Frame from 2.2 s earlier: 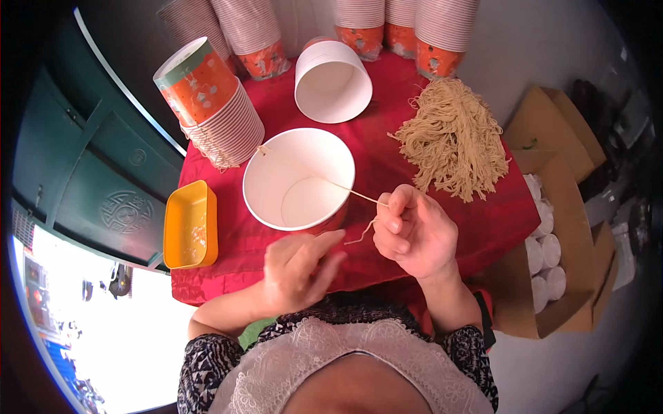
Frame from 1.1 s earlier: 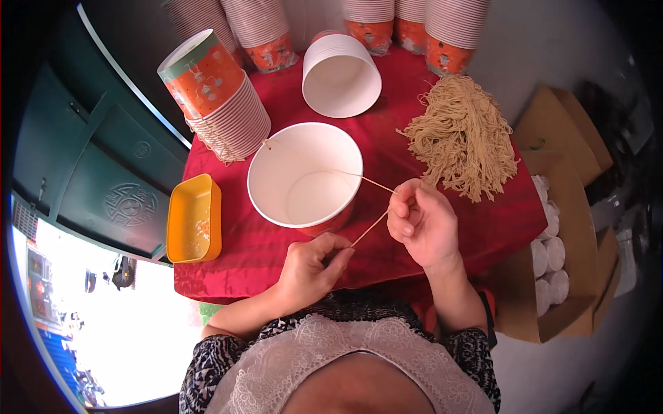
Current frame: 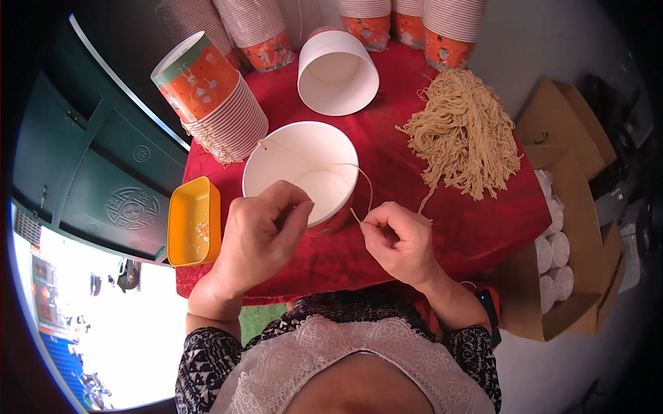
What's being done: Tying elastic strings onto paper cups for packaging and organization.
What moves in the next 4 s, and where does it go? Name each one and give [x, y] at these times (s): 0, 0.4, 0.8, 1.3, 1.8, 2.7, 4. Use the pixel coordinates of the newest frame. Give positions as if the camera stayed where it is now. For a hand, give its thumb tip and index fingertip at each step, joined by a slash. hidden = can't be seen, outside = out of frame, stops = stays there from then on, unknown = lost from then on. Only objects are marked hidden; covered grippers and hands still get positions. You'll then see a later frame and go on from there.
beige elastic string: [363, 174] [362, 174] [360, 173] [359, 168] [358, 168] [350, 186] [349, 176]
left hand: [305, 211]/[303, 211] [297, 190]/[294, 195] [303, 194]/[305, 188] [328, 207]/[329, 204] [328, 210]/[320, 215] [349, 208]/[346, 205] [344, 202]/[339, 199]
right hand: [366, 226]/[372, 225] [361, 224]/[366, 223] [358, 220]/[362, 219] [347, 213]/[352, 210] [347, 217]/[348, 210] [375, 207]/[363, 210] [356, 197]/[357, 192]

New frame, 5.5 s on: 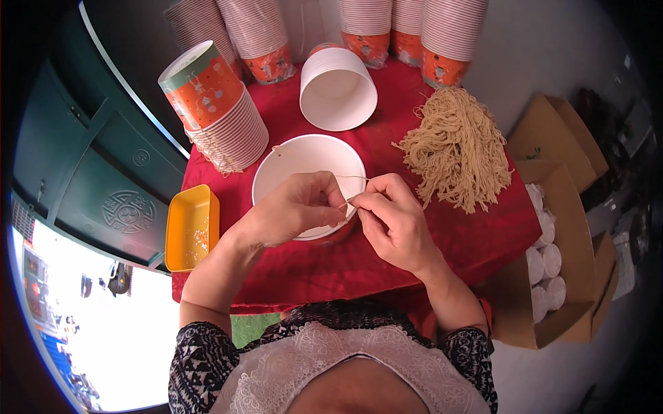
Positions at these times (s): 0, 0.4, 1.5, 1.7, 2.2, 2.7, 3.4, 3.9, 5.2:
beige elastic string: [353, 182] [355, 183] [356, 185] [353, 192] [351, 195] [344, 193] [347, 189] [344, 191] [357, 172]
left hand: [341, 219]/[340, 210] [342, 214]/[340, 207] [333, 210]/[330, 212] [329, 206]/[328, 210] [332, 205]/[329, 200] [332, 230]/[336, 222] [334, 217]/[337, 210] [335, 220]/[340, 213] [319, 221]/[326, 228]
right hand: [362, 210]/[360, 202] [361, 208]/[359, 203] [364, 223]/[367, 222] [362, 231]/[365, 230] [360, 217]/[361, 213] [353, 210]/[357, 206] [348, 217]/[350, 213] [351, 215]/[347, 217] [359, 203]/[374, 205]

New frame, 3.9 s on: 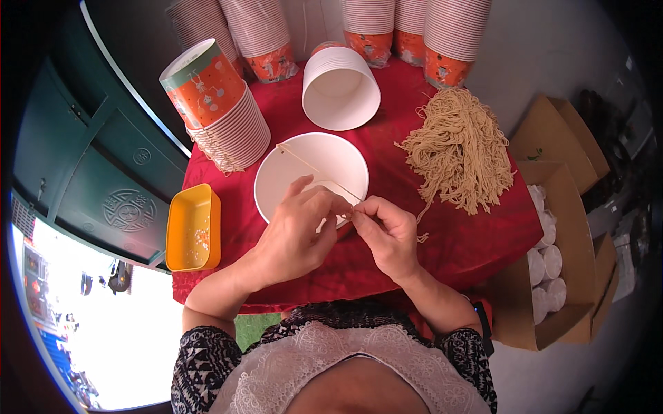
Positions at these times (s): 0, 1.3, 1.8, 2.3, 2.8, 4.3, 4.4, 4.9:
orange Halloween paper cup: [312, 180] [313, 182] [323, 178] [284, 164] [122, 163] [203, 79] stops
beige elastic string: [347, 191] [361, 173] [363, 173] [253, 185] [161, 200] hidden hidden hidden
left hand: [338, 221]/[343, 213] [322, 221]/[329, 229] [278, 233]/[274, 227] [260, 239]/[258, 233] [98, 224]/[94, 220] [174, 57]/[177, 55] [177, 59]/[180, 56] [179, 68]/[183, 61]
right hand: [354, 215]/[350, 217] [362, 203]/[377, 206] [360, 209]/[362, 194] [353, 204]/[350, 200] [395, 212]/[386, 204] [400, 222]/[395, 223] [400, 222]/[395, 223] unknown

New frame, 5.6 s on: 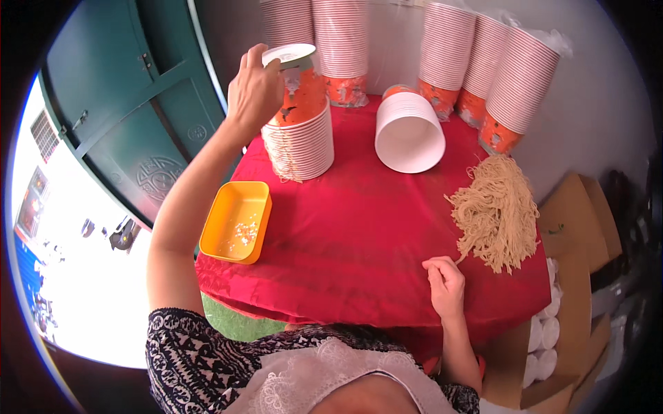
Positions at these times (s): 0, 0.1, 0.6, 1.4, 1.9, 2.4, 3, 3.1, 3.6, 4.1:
orange Halloween paper cup: [410, 140] [410, 140] [411, 140] [405, 143] [421, 172] [390, 191] [379, 203] stops
left hand: [278, 75]/[277, 64] [306, 96]/[309, 87] [397, 123]/[398, 113] [378, 127]/[386, 115] [379, 150]/[372, 143] [341, 173]/[338, 175] [306, 182]/[303, 178] [310, 198]/[310, 198] [435, 269]/[435, 267] [475, 253]/[471, 256]
right hand: [432, 267]/[427, 265] [430, 266]/[425, 264] [424, 270]/[420, 267] [422, 270]/[417, 268] [425, 268]/[420, 266] [487, 258]/[486, 256] [466, 263]/[467, 260] [473, 256]/[475, 255] [470, 248]/[468, 257] [477, 250]/[476, 255]

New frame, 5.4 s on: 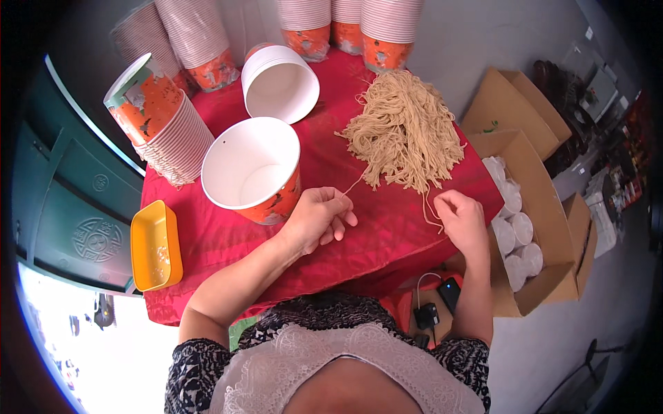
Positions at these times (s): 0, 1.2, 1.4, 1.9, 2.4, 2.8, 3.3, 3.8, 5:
beige elastic string: hidden [361, 208] [349, 230] [350, 215] [351, 213] [340, 183] [340, 181] [336, 184] [307, 182]
left hand: [346, 199]/[348, 207] [312, 259]/[316, 254] [296, 262]/[301, 256] [299, 260]/[303, 241] [265, 238]/[263, 245] [225, 188]/[226, 189] [253, 176]/[257, 171] [281, 190]/[286, 187] [294, 180]/[292, 179]
right hand: [439, 201]/[440, 202] [338, 265]/[338, 265] [309, 297]/[310, 294] [303, 260]/[304, 267] [298, 253]/[303, 259] [302, 202]/[307, 211] [299, 195]/[305, 205] [291, 190]/[295, 199] [298, 160]/[297, 171]

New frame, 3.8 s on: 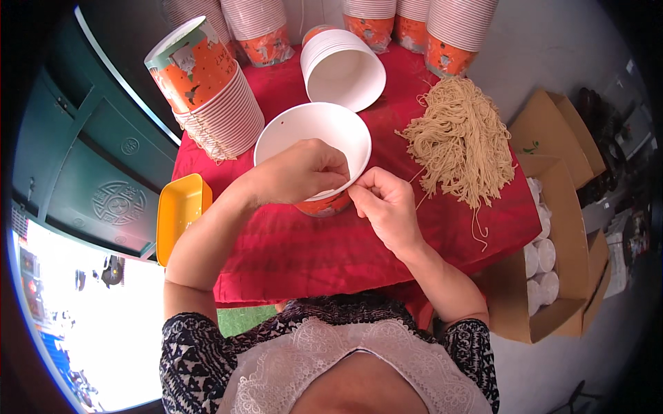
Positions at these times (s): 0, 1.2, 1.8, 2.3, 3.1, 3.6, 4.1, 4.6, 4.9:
beige elastic string: [399, 187] [374, 182] [360, 164] [361, 158] [361, 159] [359, 159] [363, 158] [362, 162] [360, 164]
left hand: [342, 185]/[346, 182] [359, 178]/[357, 176] [350, 174]/[347, 175] [350, 170]/[349, 171] [344, 166]/[347, 158] [347, 169]/[347, 164] [346, 168]/[348, 165] [344, 158]/[342, 161] [339, 150]/[335, 157]
right hand: [351, 186]/[353, 196] [371, 158]/[366, 169] [368, 171]/[365, 159] [362, 177]/[367, 176] [362, 166]/[363, 162] [364, 170]/[359, 157] [362, 174]/[364, 169] [362, 183]/[364, 179] [368, 186]/[368, 184]

